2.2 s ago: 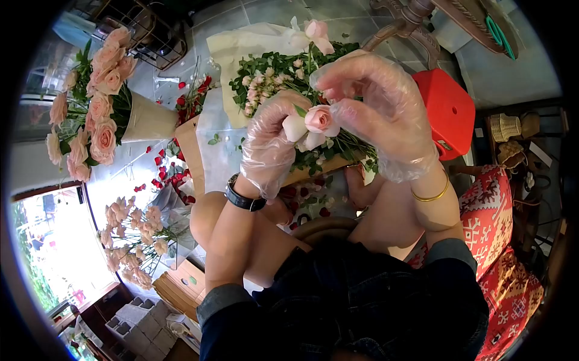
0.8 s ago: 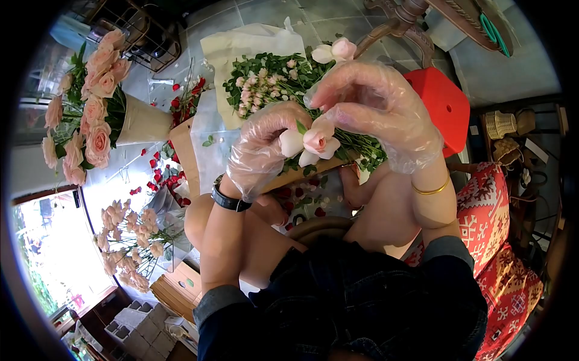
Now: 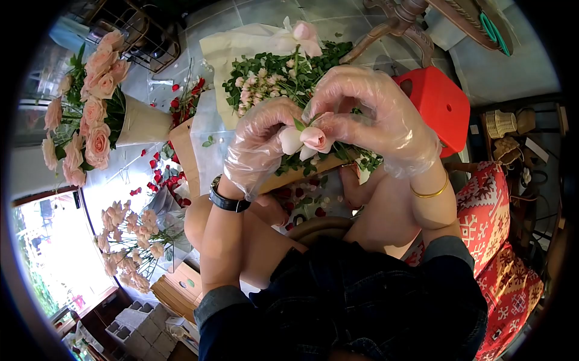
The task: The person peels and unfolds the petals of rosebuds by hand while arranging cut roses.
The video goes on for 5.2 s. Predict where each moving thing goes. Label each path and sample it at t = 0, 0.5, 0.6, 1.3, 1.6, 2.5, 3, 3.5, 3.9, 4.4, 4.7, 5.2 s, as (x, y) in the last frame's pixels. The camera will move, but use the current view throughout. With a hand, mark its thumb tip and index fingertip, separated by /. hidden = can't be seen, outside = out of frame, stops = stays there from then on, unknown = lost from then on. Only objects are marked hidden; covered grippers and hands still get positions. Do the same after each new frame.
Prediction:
pink rose stem with two blooms: (308, 138) (301, 128) (297, 123) (315, 140) (317, 149) (304, 134) (304, 132) (301, 129) (294, 129) (276, 104) (272, 106) (264, 104)
left hand: (305, 138)/(299, 131) (293, 134)/(282, 115) (293, 132)/(284, 114) (309, 136)/(307, 132) (316, 143)/(312, 144) (303, 151)/(302, 126) (293, 134)/(295, 117) (295, 143)/(296, 111) (289, 143)/(282, 109) (283, 109)/(279, 92) (282, 112)/(281, 95) (284, 110)/(277, 91)
right hand: (321, 124)/(317, 112) (325, 96)/(312, 103) (339, 83)/(328, 71) (328, 120)/(328, 94) (323, 129)/(321, 111) (343, 86)/(328, 83) (328, 117)/(326, 96) (317, 118)/(319, 104) (324, 96)/(315, 118) (301, 132)/(316, 97) (299, 135)/(309, 97) (309, 122)/(307, 98)

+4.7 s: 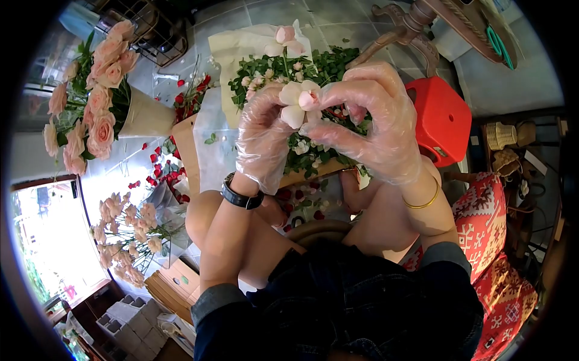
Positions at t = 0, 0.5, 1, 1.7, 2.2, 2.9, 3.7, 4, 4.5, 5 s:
pink rose stem with two blooms: (304, 101) (299, 98) (300, 94) (292, 99) (191, 158) hidden (156, 291) (150, 289) (150, 289) hidden
left hand: (296, 111)/(295, 95) (297, 110)/(291, 91) (303, 107)/(298, 95) (294, 111)/(293, 87) (254, 134)/(253, 105) (178, 264)/(177, 256) (204, 276)/(205, 272) (192, 264)/(192, 261) (186, 70)/(193, 58) (220, 61)/(230, 54)
right hand: (312, 135)/(326, 99) (322, 123)/(323, 100) (324, 99)/(329, 86) (317, 117)/(316, 103) (316, 126)/(308, 91) unknown

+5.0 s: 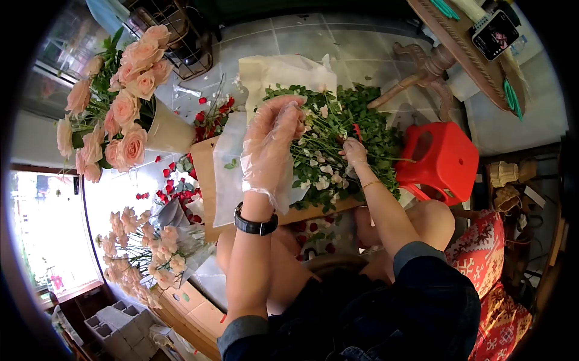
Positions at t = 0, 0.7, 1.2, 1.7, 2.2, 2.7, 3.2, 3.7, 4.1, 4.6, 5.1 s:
pink rose stem with single bud: (339, 135) (350, 26) (244, 103) (334, 125) (362, 133) (355, 124) (366, 132) (358, 131) (374, 142) (368, 135) (357, 130)
left hand: (293, 109)/(299, 102) (289, 117)/(294, 102) (252, 125)/(289, 107) (335, 136)/(349, 140) (362, 144)/(371, 154) (353, 138)/(362, 145) (366, 152)/(365, 134) (356, 147)/(368, 147) (366, 151)/(375, 152) (364, 154)/(361, 151) (350, 143)/(356, 142)
right hand: (345, 142)/(346, 139) (390, 129)/(372, 116) (324, 194)/(309, 201) (356, 147)/(363, 128) (371, 149)/(377, 138) (380, 144)/(387, 120) (367, 156)/(375, 145) (382, 161)/(393, 126) (382, 166)/(394, 140) (380, 156)/(389, 144) (386, 159)/(394, 131)

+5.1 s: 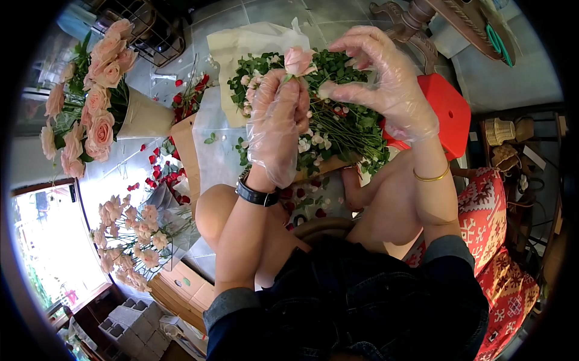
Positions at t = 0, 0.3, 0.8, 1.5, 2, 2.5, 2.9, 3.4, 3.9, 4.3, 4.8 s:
pink rose stem with single bud: (298, 64) (314, 70) (308, 68) (305, 71) (302, 68) (312, 73) (318, 103) (320, 115) (327, 114) (329, 119) (335, 128)
left hand: (292, 79)/(299, 78) (310, 83)/(313, 83) (306, 84)/(311, 80) (302, 82)/(314, 83) (300, 82)/(309, 96) (308, 85)/(320, 96) (315, 118)/(322, 136) (307, 117)/(321, 106) (312, 115)/(317, 107) (314, 118)/(322, 113) (313, 124)/(319, 116)
right hand: (336, 90)/(341, 58) (319, 97)/(327, 65) (331, 80)/(335, 67) (326, 92)/(329, 71) (326, 94)/(333, 68) (324, 100)/(332, 74) (339, 119)/(341, 98) (341, 80)/(337, 54) (345, 106)/(344, 99) (350, 93)/(348, 88) (332, 105)/(331, 102)

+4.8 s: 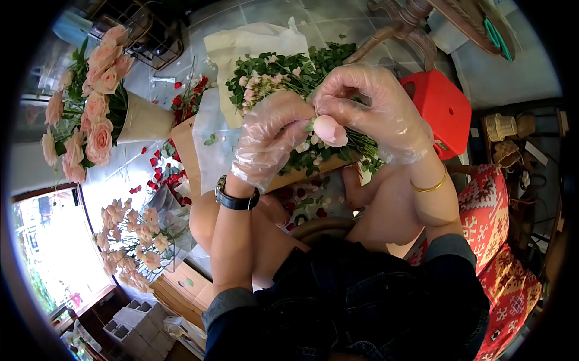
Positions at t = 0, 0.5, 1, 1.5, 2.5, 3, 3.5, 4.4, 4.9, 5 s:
pink rose stem with single bud: (327, 130) (310, 109) (316, 112) (296, 99) (303, 79) (309, 77) (307, 75) (310, 81) stops
left hand: (305, 126)/(311, 118) (299, 113)/(297, 103) (302, 112)/(301, 106) (297, 106)/(293, 100) (302, 96)/(300, 90) (309, 96)/(307, 97) (310, 98)/(306, 98) (305, 93)/(307, 94) (314, 98)/(315, 99) (315, 97)/(314, 100)
right hand: (323, 107)/(322, 103) (334, 73)/(327, 59) (332, 85)/(328, 76) (333, 84)/(333, 80) (310, 106)/(325, 78) (316, 93)/(325, 74) (318, 93)/(331, 86) (323, 103)/(330, 80) (325, 91)/(333, 76) (327, 92)/(335, 78)

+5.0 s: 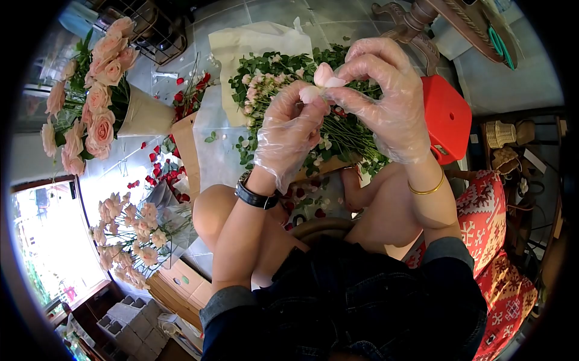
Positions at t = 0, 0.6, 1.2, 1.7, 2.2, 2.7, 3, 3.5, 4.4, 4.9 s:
pink rose stem with single bud: (322, 79) (320, 79) (307, 91) (321, 100) (329, 112) (323, 119) (321, 115) (333, 121) (334, 124) (310, 102)
left hand: (323, 96)/(322, 99) (316, 99)/(319, 94) (315, 103)/(318, 86) (317, 107)/(318, 98) (320, 120)/(320, 103) (322, 125)/(319, 108) (320, 126)/(318, 110) (329, 125)/(329, 116) (325, 135)/(329, 110) (309, 109)/(299, 92)
right hand: (336, 92)/(345, 78) (330, 92)/(344, 86) (342, 96)/(340, 60) (339, 99)/(339, 69) (343, 91)/(338, 80) (344, 103)/(336, 109) (356, 84)/(342, 88) (347, 100)/(344, 84) (354, 87)/(346, 110) (338, 124)/(343, 76)

